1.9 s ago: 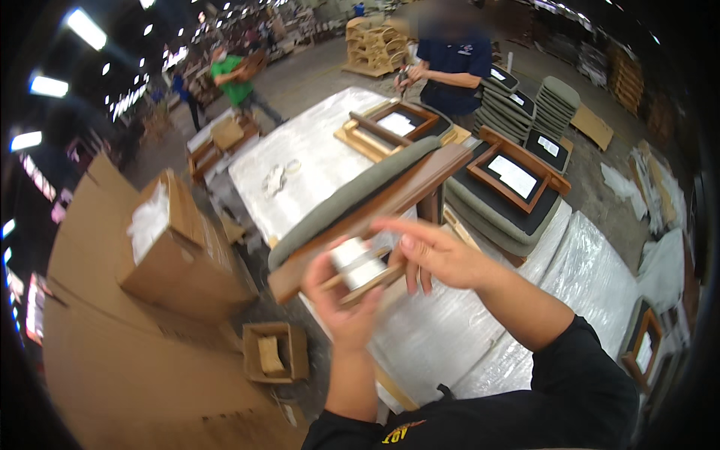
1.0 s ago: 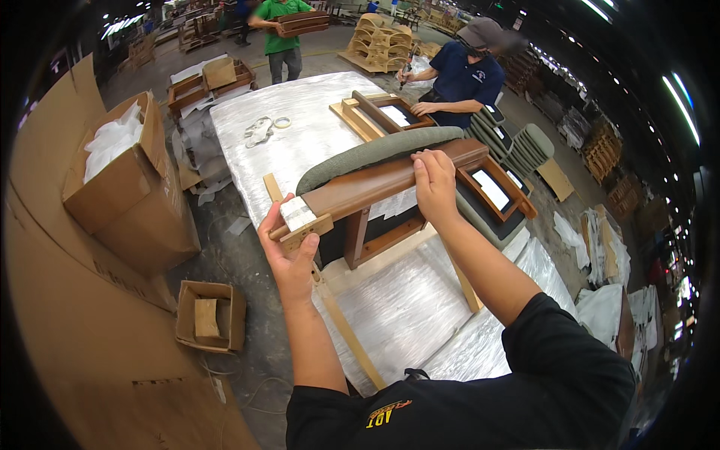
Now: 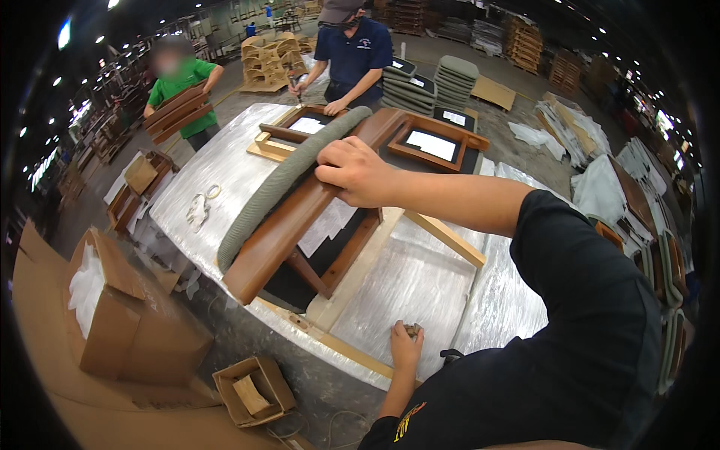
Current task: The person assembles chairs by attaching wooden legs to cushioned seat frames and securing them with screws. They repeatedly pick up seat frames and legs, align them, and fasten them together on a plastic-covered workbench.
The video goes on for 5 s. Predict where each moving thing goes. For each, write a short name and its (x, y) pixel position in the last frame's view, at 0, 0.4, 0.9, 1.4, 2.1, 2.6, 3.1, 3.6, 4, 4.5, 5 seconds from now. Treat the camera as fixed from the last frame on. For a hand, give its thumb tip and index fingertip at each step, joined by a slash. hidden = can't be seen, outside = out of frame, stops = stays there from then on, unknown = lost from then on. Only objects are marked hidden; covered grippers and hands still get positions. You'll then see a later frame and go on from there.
small wooden jig block: (411, 331) (409, 328) (410, 316) stops
green cushioned seat with wooden frame: (315, 219) (316, 151) (581, 203) (666, 251) (643, 322) (658, 293) (633, 251) (622, 257) (625, 259) (617, 252) (613, 250)
left hand: (421, 330)/(400, 321) (417, 331)/(393, 316) (461, 278)/(462, 278) (617, 263)/(600, 254) (623, 262)/(612, 274) (610, 274)/(601, 274) (611, 222)/(607, 227) (602, 227)/(598, 233) (607, 230)/(605, 236) (601, 220)/(594, 225) (601, 221)/(595, 225)
right hand: (340, 182)/(328, 176) (344, 103)/(346, 85) (590, 162)/(606, 149) unknown

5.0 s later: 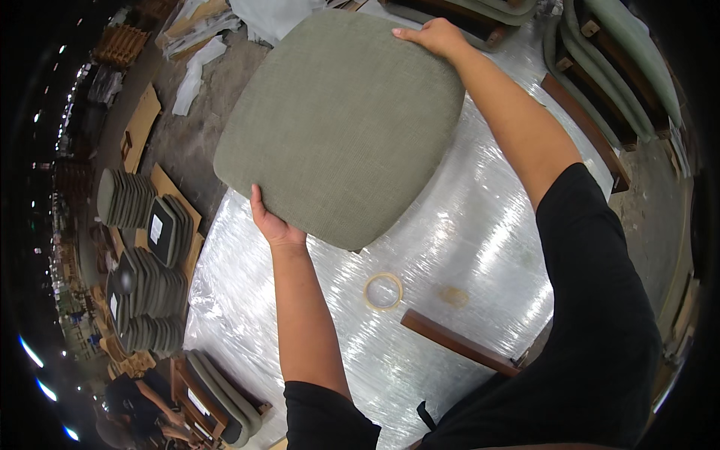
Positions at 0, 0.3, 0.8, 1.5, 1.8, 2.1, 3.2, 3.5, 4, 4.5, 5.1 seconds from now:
green cushioned seat with wooden frame: (340, 129) (346, 134) (357, 134) (347, 106) stops
light wooden chair back frame: outside outside outside outside outside outside (277, 427) (298, 379) (297, 374) (296, 357) (300, 381)
dark wooden L-shaped leg: (461, 343) (461, 343) (461, 343) (461, 343) (461, 343) (461, 343) (461, 343) (461, 343) (461, 343) (489, 313) (458, 333)
left hand: (254, 187)/(270, 171) (264, 192)/(279, 172) (284, 175)/(304, 163) outside outside outside outside/(334, 449) (338, 420)/(331, 417) (334, 416)/(324, 414) (359, 419)/(341, 420) (408, 416)/(399, 410)
right hand: (392, 37)/(421, 40) (409, 28)/(440, 39) (434, 25)/(452, 27) (484, 283)/(489, 260) (347, 405)/(336, 401) (299, 433)/(285, 425) (398, 399)/(403, 385) (411, 362)/(419, 344) (402, 368)/(416, 340) (522, 361)/(538, 342) (498, 373)/(502, 355)

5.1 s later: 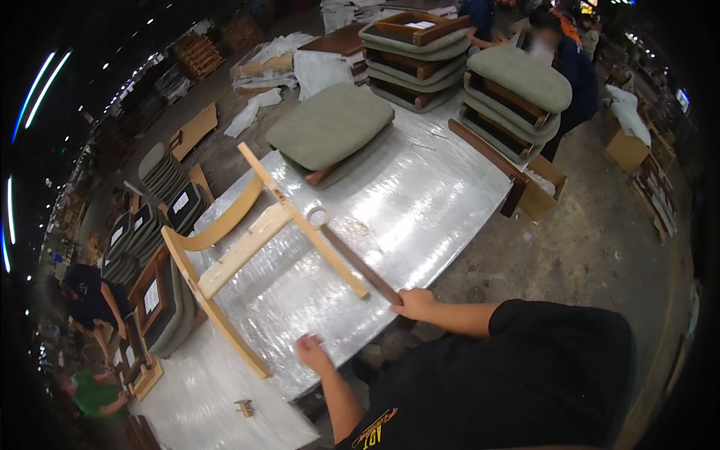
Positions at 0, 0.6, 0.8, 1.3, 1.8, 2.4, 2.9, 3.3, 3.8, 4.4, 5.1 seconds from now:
green cushioned seat with wooden frame: (331, 126) (331, 126) (331, 126) (334, 126) (412, 174) (435, 212) (424, 209) (421, 207) (425, 207) (422, 203) (426, 187)
metal Allen key: hidden (440, 135) (440, 135) (440, 135) (440, 135) (432, 143) (385, 198) (380, 196) hidden hidden (430, 152)
left hand: (309, 337)/(304, 335) (382, 289)/(365, 289) (351, 222)/(337, 223) (278, 153)/(284, 169) (330, 195)/(335, 190) (403, 240)/(379, 234) (403, 227)/(380, 221) (392, 211)/(374, 211) (386, 207)/(383, 203) (389, 210)/(361, 207) (423, 165)/(408, 153)
right hand: (395, 309)/(403, 300) (512, 237)/(511, 240) (499, 240)/(498, 243) (485, 165)/(485, 171) (448, 121)/(442, 133) (437, 145)/(437, 145) (385, 196)/(386, 195) (381, 196)/(385, 193) (387, 204)/(392, 199) (397, 185)/(402, 186) (433, 151)/(441, 156)

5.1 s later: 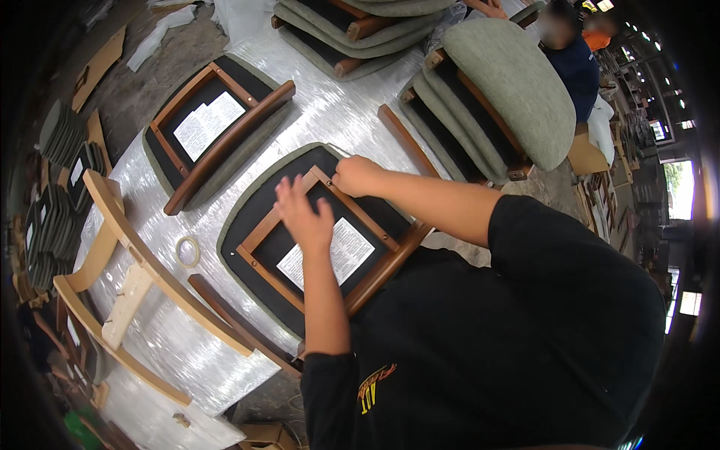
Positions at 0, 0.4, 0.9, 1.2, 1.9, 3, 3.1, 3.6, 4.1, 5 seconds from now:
metal Allen key: (331, 182) (325, 181) (317, 179) (312, 178) (388, 232) hidden hidden (321, 292) (319, 296) (317, 299)
left hand: (316, 202)/(296, 183) (336, 180)/(320, 164) (329, 180)/(322, 172) (330, 182)/(321, 170) (370, 243)/(364, 225) (380, 226)/(378, 224) (380, 225)/(378, 224) (288, 311)/(287, 305) (298, 312)/(291, 300) (312, 309)/(315, 299)
right hand: (337, 177)/(348, 183) (329, 200)/(333, 194) (335, 189)/(336, 183) (338, 189)/(338, 183) (394, 229)/(396, 232) (385, 235)/(389, 232) (383, 237)/(387, 231) (324, 295)/(334, 288) (324, 309)/(333, 301) (314, 311)/(327, 308)

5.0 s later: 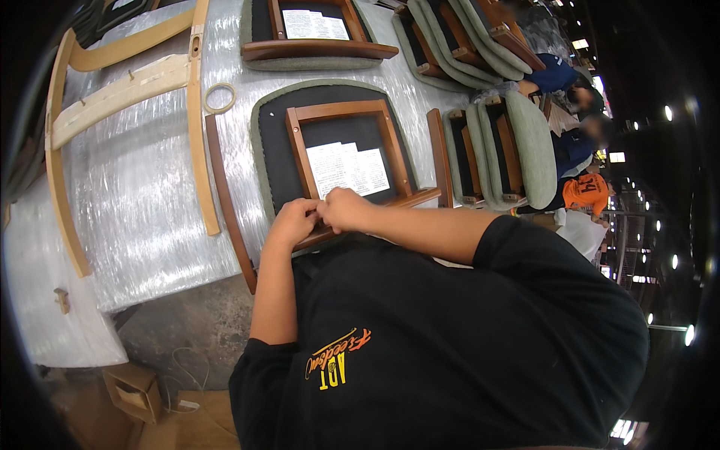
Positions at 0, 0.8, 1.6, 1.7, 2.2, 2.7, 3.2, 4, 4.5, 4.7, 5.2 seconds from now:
green cushioned seat with wooden frame: (338, 157) (353, 159) (344, 167) (314, 165) (342, 162) stops
dark wooden L-shaped leg: (227, 205) (227, 205) (227, 205) (227, 205) (227, 205) (215, 204) (215, 191) (184, 282) (201, 241) (201, 240) (217, 241)
dark wooden L-shaped leg: (441, 157) (441, 157) (441, 157) (441, 157) (492, 170) (452, 197) (440, 198) (444, 185) stops
metal Allen key: (317, 211) hidden (421, 149) stops
left hand: (316, 213)/(323, 205) (298, 185)/(298, 175) (311, 84)/(297, 73) (319, 86)/(308, 70) (292, 191)/(269, 178) (233, 222)/(213, 228) (236, 236)/(234, 253) (234, 273)/(211, 253) (244, 241)/(228, 224) (244, 240)/(228, 222) (256, 239)/(239, 223)
right hand: (321, 214)/(330, 220) (374, 197)/(368, 195) (375, 220)/(370, 208) (416, 199)/(408, 198) (483, 230)/(491, 225) (437, 191)/(437, 183) (422, 204)/(427, 183) (430, 186)/(427, 178) stops

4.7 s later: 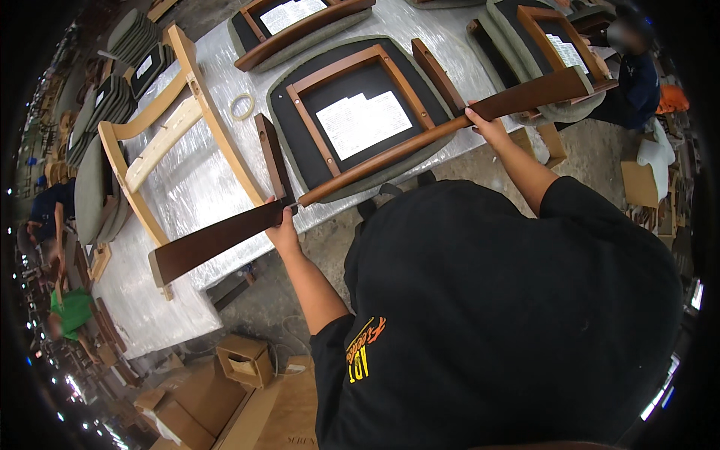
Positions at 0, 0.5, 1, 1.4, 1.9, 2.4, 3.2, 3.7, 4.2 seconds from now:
green cushioned seat with wooden frame: (360, 120) (360, 120) (360, 120) (360, 120) (360, 120) (360, 120) (368, 86) (540, 17) (563, 44)
dark wooden L-shaped leg: (253, 216) (265, 215) (280, 217) (265, 217) (204, 192) (278, 174) (271, 153) (291, 139) (291, 139)
dark wooden L-shaped leg: (486, 107) (486, 106) (485, 107) (502, 93) (509, 16) (464, 66) (518, 126) stops
left hand: (288, 208)/(273, 197) (299, 204)/(283, 195) (315, 201)/(291, 194) (286, 210)/(273, 204) (250, 251)/(243, 270) (305, 215)/(283, 205) (269, 155)/(289, 182) (397, 4)/(434, 5) (529, 17)/(520, 21)
right hand: (468, 110)/(469, 104) (468, 109)/(468, 102) (464, 119)/(467, 104) (474, 107)/(477, 97) (512, 58)/(517, 46) (481, 116)/(491, 104) (397, 82)/(401, 81) unknown

